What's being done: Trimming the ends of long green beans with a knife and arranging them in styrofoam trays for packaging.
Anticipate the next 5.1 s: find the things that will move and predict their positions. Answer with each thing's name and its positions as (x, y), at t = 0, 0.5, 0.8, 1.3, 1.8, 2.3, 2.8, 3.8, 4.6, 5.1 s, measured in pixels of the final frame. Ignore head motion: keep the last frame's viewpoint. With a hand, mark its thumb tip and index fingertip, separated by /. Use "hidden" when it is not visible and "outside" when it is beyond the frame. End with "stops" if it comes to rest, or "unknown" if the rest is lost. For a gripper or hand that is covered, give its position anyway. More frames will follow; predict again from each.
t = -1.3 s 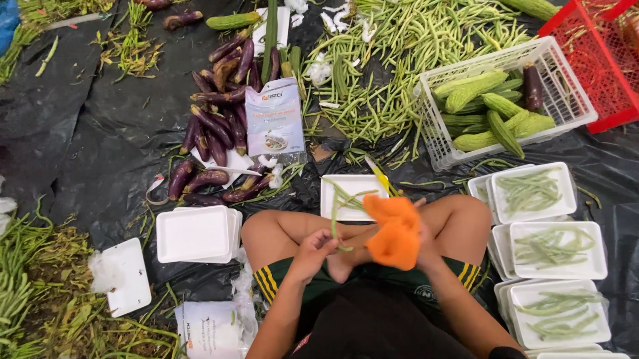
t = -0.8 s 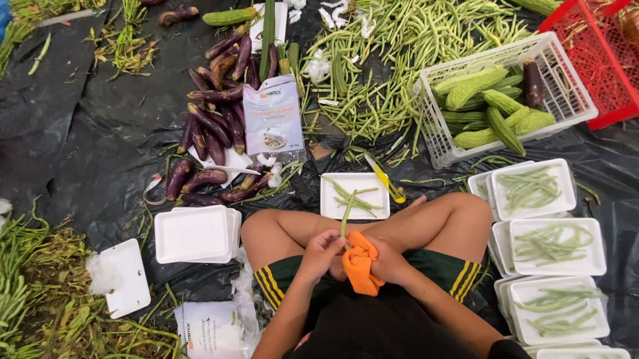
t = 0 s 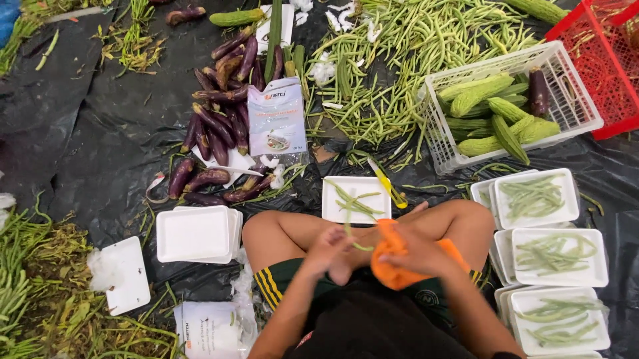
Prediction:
orange cloth: (404, 262) (390, 267) (388, 263) (391, 267) (390, 266) (392, 266) (389, 264) (388, 269) (389, 263) (390, 273)
long curved green bean: (347, 227) (332, 234) (333, 232) (337, 232) (335, 231) (337, 230) (337, 226) (339, 230) (302, 207) (345, 227)
left hand: (353, 239)/(351, 232) (337, 244)/(338, 239) (337, 242)/(338, 237) (337, 241)/(338, 237) (337, 239)/(339, 235) (338, 238)/(339, 236) (338, 235)/(337, 235) (337, 228)/(339, 223) (307, 214)/(306, 211) (348, 232)/(346, 229)
right hand: (373, 258)/(385, 226) (353, 252)/(370, 256) (365, 227)/(366, 234) (350, 264)/(350, 244) (350, 263)/(355, 254) (351, 259)/(362, 259) (352, 252)/(364, 255) (348, 240)/(353, 243) (368, 229)/(366, 230) (348, 258)/(350, 247)

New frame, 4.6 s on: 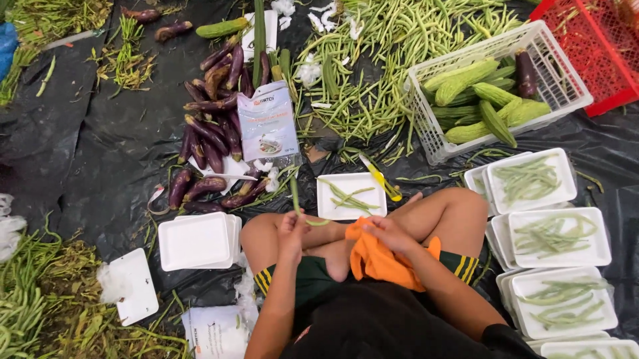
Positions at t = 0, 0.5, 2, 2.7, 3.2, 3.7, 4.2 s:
long curved green bean: (298, 208) (342, 225) (324, 221) (337, 229) (335, 230) (349, 214) (313, 200)
left hand: (303, 215)/(302, 212) (345, 231)/(344, 227) (325, 222)/(326, 220) (338, 229)/(339, 228) (334, 230)/(336, 230) (350, 219)/(349, 219) (314, 202)/(315, 200)
right hand: (364, 226)/(362, 226) (346, 256)/(348, 245) (351, 241)/(354, 237) (345, 245)/(349, 237) (345, 244)/(349, 237) (349, 230)/(348, 230) (356, 251)/(353, 251)

